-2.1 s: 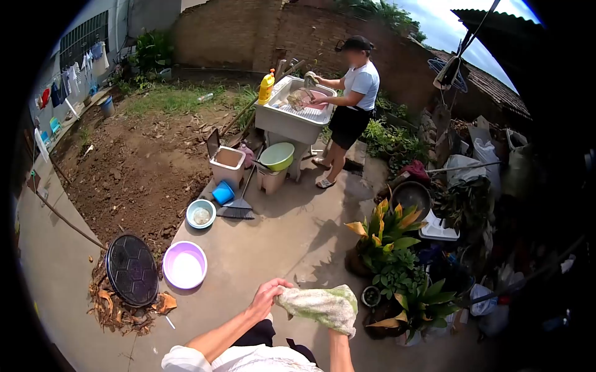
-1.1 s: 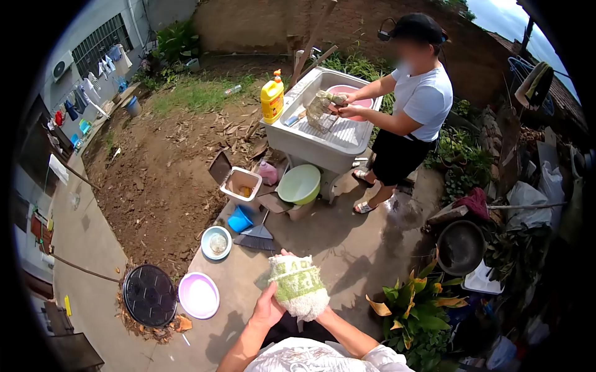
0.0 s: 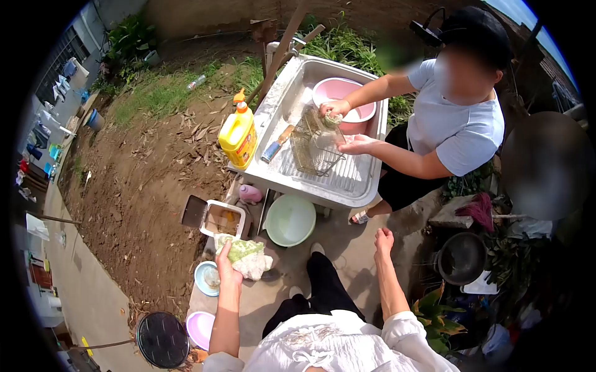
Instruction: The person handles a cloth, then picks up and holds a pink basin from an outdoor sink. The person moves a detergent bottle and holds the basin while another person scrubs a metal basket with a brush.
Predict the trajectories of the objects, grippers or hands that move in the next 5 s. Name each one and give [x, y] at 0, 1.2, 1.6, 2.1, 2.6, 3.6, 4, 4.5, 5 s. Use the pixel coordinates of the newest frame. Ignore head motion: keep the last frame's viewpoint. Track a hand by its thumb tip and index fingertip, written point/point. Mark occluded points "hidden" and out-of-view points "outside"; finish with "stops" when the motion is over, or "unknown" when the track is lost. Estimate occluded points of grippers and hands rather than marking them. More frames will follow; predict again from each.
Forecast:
green and white cloth: [245, 257] [253, 170] [255, 171] [247, 158] [249, 171] [249, 169] [252, 167] stops
left hand: [229, 241]/[233, 240] [262, 165]/[254, 176] [263, 165]/[254, 176] [255, 153]/[249, 165] [257, 165]/[250, 176] [258, 162]/[251, 172] [260, 161]/[253, 172] stops
right hand: [378, 230]/[381, 227] [366, 176]/[376, 186] [366, 181]/[377, 190] [367, 178]/[378, 188] [321, 164]/[332, 171] [313, 170]/[323, 179] [341, 178]/[349, 190] [366, 172]/[379, 185] [366, 172]/[378, 186]

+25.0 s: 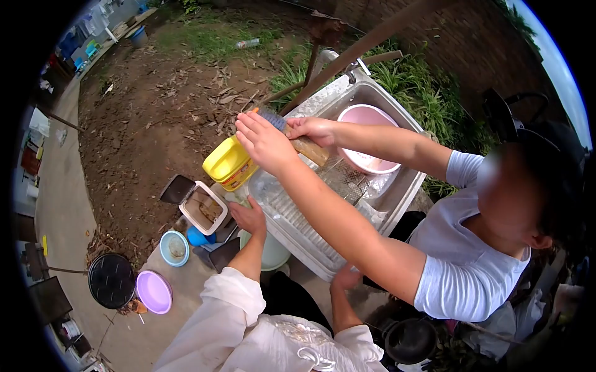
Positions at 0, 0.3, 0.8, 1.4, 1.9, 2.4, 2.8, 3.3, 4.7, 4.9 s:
green and white cloth: [238, 198] [238, 197] [238, 198] [238, 199] [233, 249] [187, 346] [189, 320] [195, 328] [192, 324] [191, 324]
left hand: [250, 196]/[237, 204] [250, 197]/[237, 203] [250, 197]/[234, 203] [250, 196]/[237, 204] [222, 241]/[218, 235] [177, 335]/[177, 334] [184, 313]/[182, 308] [185, 321]/[184, 317] [181, 317]/[186, 316] [179, 317]/[183, 315]

